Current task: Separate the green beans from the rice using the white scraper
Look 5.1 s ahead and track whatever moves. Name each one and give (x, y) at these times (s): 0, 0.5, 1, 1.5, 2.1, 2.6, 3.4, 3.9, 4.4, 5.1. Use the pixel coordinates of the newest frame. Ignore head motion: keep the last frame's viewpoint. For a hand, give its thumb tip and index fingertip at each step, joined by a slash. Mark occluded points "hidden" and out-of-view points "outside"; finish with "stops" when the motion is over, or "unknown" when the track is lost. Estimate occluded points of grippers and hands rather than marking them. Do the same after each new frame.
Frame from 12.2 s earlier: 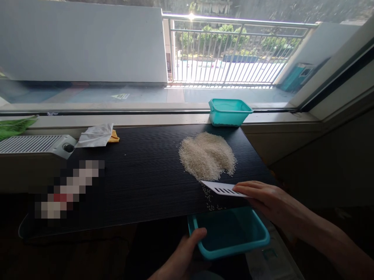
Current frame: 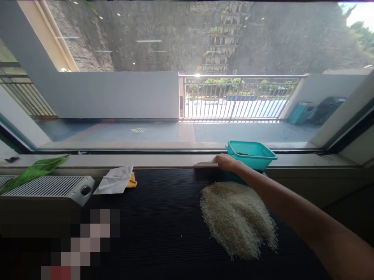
white slotted scraper: (207, 163) (263, 181) (289, 208) (316, 248) outside outside (315, 246) outside outside outside
right hand: (213, 166)/(212, 164) (278, 187)/(275, 188) (311, 221)/(302, 218) outside/(350, 279) outside unknown

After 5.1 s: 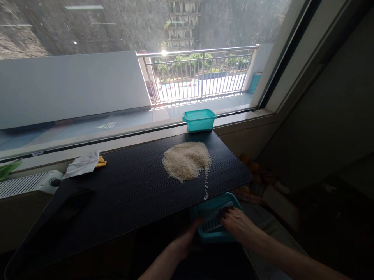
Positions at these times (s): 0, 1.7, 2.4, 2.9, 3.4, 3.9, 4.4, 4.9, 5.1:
white slotted scraper: (215, 220) (212, 215) (223, 225) (226, 165) (218, 171) (224, 192) (222, 194) (205, 171) (208, 174)
teal plastic tub: (216, 219) (215, 217) (226, 228) (224, 224) (223, 222) (223, 223) (223, 224) (219, 224) (217, 224)
left hand: (201, 214)/(202, 217) (175, 236)/(177, 235) (203, 217)/(208, 224) (197, 216)/(204, 223) (198, 218)/(204, 223) (199, 217)/(206, 223) (196, 217)/(204, 223) unknown
right hand: (226, 220)/(221, 223) (229, 218)/(216, 220) (241, 220)/(228, 223) (239, 164)/(232, 167) (235, 171)/(227, 173) (244, 191)/(232, 190) (240, 192)/(227, 193) (221, 169)/(211, 171) (226, 173)/(215, 174)

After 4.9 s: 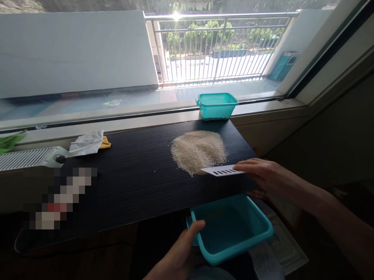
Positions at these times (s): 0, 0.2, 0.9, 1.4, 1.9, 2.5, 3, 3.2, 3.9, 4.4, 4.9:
white slotted scraper: (224, 170) (226, 175) (228, 191) (226, 199) (212, 183) (219, 190) (244, 164) (247, 150) (250, 169) (268, 205) (242, 163)
teal plastic tub: (231, 228) (229, 228) (228, 227) (225, 225) (226, 226) (224, 226) (238, 220) (239, 215) stops
right hand: (247, 172)/(232, 172) (251, 177)/(235, 176) (254, 197)/(236, 192) (255, 203)/(233, 199) (239, 186)/(221, 185) (247, 195)/(225, 192) (272, 166)/(253, 165) (267, 152)/(252, 152) (277, 178)/(257, 171) (308, 212)/(275, 204) (265, 166)/(249, 167)

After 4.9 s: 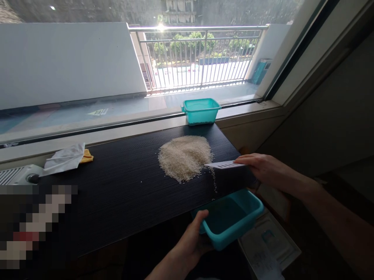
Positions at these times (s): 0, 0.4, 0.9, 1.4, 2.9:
white slotted scraper: (225, 164) (231, 180) (231, 191) (236, 204) (199, 209)
teal plastic tub: (230, 218) (230, 218) (230, 219) (230, 222) (208, 228)
left hand: (205, 209)/(211, 213) (206, 208)/(212, 213) (206, 209)/(213, 214) (203, 210)/(211, 214) (183, 217)/(192, 220)
right hand: (245, 165)/(232, 167) (252, 183)/(237, 181) (259, 192)/(237, 188) (262, 200)/(239, 199) (224, 211)/(205, 211)

